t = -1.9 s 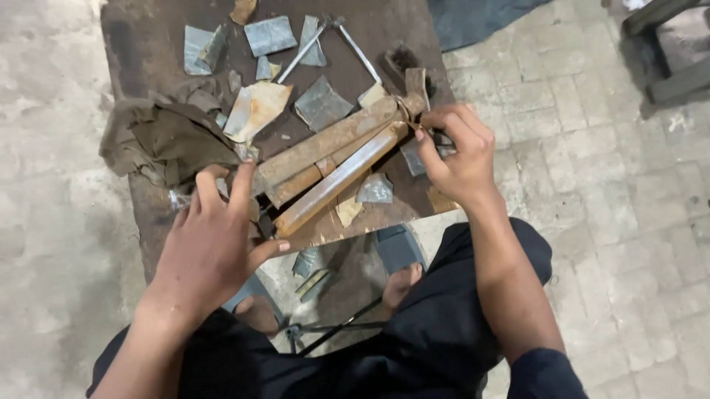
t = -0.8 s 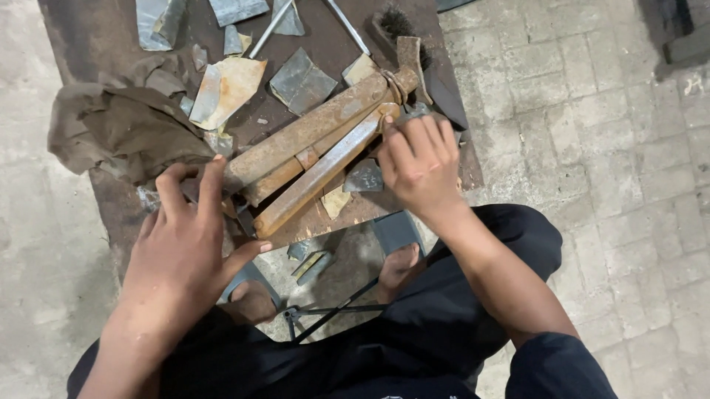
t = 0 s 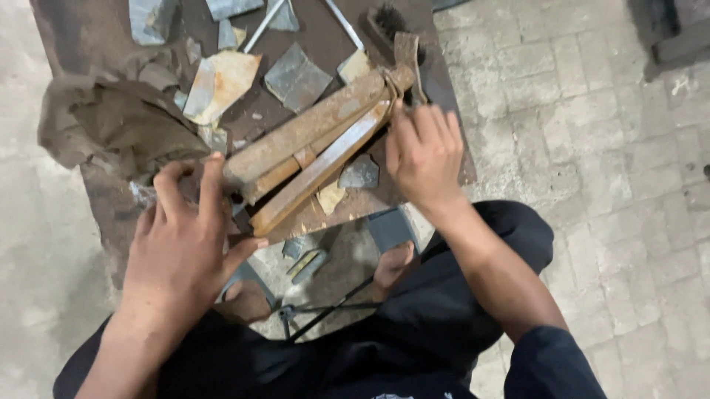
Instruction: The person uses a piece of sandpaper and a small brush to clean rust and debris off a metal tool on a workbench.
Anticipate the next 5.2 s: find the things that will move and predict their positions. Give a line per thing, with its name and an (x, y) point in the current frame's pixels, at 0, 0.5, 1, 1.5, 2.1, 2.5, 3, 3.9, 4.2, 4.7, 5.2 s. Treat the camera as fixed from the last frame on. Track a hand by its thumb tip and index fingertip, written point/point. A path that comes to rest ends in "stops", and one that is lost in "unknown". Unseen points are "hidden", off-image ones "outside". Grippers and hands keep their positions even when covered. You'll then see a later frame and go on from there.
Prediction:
small folded piece of sandpaper: (396, 102) (386, 113) (397, 104) (386, 111) (385, 109) (394, 102) (387, 114) (390, 114) (392, 115) (392, 113) (387, 112)
right hand: (399, 116)/(395, 110) (398, 122)/(387, 121) (400, 112)/(398, 116) (388, 122)/(386, 123) (389, 111)/(386, 112) (409, 108)/(401, 105) (389, 125)/(387, 120) (398, 120)/(391, 117) (403, 126)/(392, 121) (401, 117)/(395, 117) (398, 116)/(384, 111)

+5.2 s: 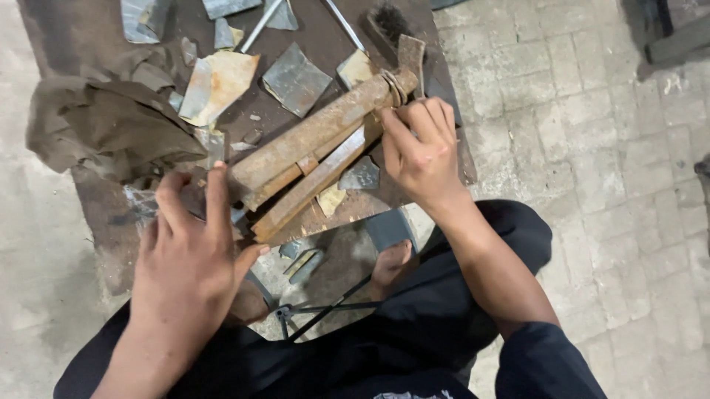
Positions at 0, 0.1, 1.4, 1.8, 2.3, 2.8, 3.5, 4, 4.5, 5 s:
small folded piece of sandpaper: (383, 112) (385, 111) (406, 105) (391, 111) (393, 113) (400, 108) (396, 114) (391, 125) (386, 132) (402, 118)
right hand: (394, 115)/(380, 111) (404, 118)/(390, 115) (422, 104)/(407, 98) (406, 114)/(393, 108) (400, 116)/(395, 116) (411, 111)/(403, 111) (402, 119)/(399, 116) (394, 132)/(392, 136) (388, 137)/(386, 140) (417, 122)/(411, 142)

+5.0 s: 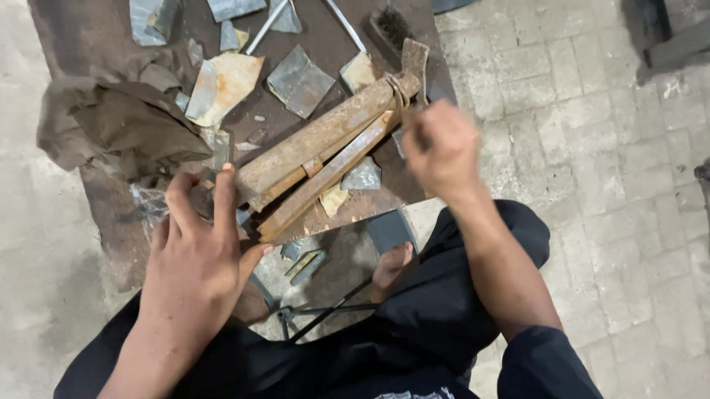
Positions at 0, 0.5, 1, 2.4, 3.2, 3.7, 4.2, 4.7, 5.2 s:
small folded piece of sandpaper: (407, 115) (411, 112) (399, 118) (377, 124) (391, 114) (397, 105) (390, 112) (391, 111) (401, 105)
right hand: (422, 119)/(416, 139) (420, 117)/(415, 116) (413, 117)/(401, 135) (400, 120)/(377, 125) (411, 110)/(398, 115) (414, 106)/(401, 106) (409, 114)/(393, 113) (413, 113)/(395, 111) (417, 106)/(404, 107)

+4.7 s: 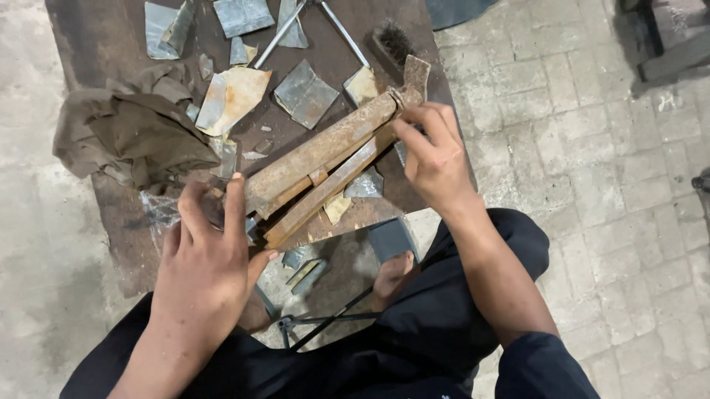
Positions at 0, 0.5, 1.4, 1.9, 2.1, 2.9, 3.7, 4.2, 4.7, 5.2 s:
small folded piece of sandpaper: (395, 121) (404, 115) (404, 116) (406, 114) (399, 121) (394, 139) (389, 142) (399, 134) stops
right hand: (416, 123)/(399, 121) (419, 116)/(407, 117) (420, 117)/(405, 119) (427, 115)/(408, 119) (412, 123)/(398, 123) (400, 146)/(395, 148) (394, 147)/(391, 153) (400, 138)/(404, 148) (398, 139)/(399, 146) (403, 135)/(399, 136)

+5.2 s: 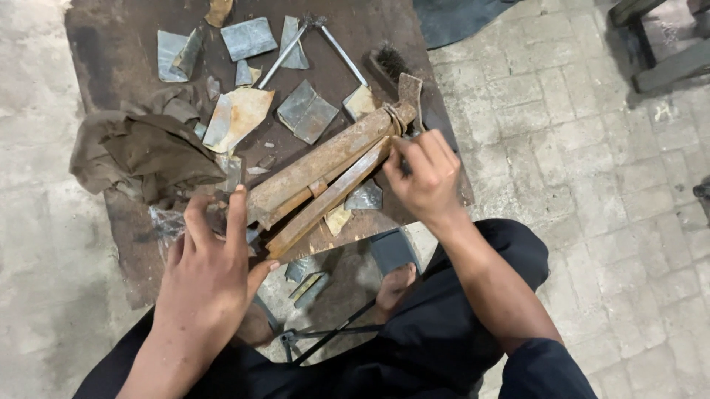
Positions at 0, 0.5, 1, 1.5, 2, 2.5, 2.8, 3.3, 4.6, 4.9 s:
small folded piece of sandpaper: (395, 141) (399, 134) (391, 144) (387, 148) (410, 127) (391, 150) (387, 153) (379, 165) (381, 145) (380, 145)
right hand: (399, 144)/(395, 145) (404, 137)/(402, 138) (395, 151)/(393, 153) (391, 153)/(387, 152) (417, 130)/(415, 130) (399, 152)/(395, 166) (389, 156)/(391, 171) (382, 164)/(385, 184) (379, 149)/(378, 151) (383, 150)/(377, 146)

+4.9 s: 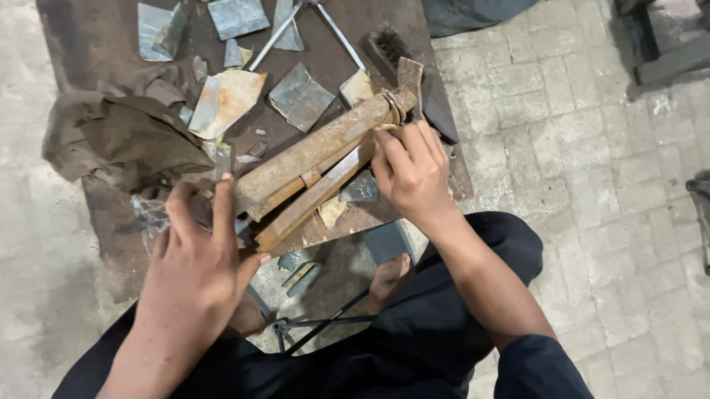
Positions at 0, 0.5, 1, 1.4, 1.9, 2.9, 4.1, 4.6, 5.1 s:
rusty metal tool with long bars: (314, 172) (314, 171) (313, 171) (313, 171) (314, 170) (312, 159) stops
small folded piece of sandpaper: (382, 130) (384, 130) (377, 142) (361, 154) (376, 136) (404, 116) (391, 112) (386, 100) (388, 107)
left hand: (268, 258)/(228, 183) (272, 255)/(226, 181) (269, 255)/(226, 180) (268, 257)/(223, 181) (271, 255)/(227, 179) (261, 251)/(220, 156) stops
right hand: (384, 135)/(378, 131) (384, 131)/(385, 139) (374, 143)/(379, 151) (359, 155)/(362, 163) (390, 137)/(387, 148) (412, 117)/(408, 112) (395, 117)/(390, 115) (396, 110)/(388, 104) (404, 117)/(390, 110)

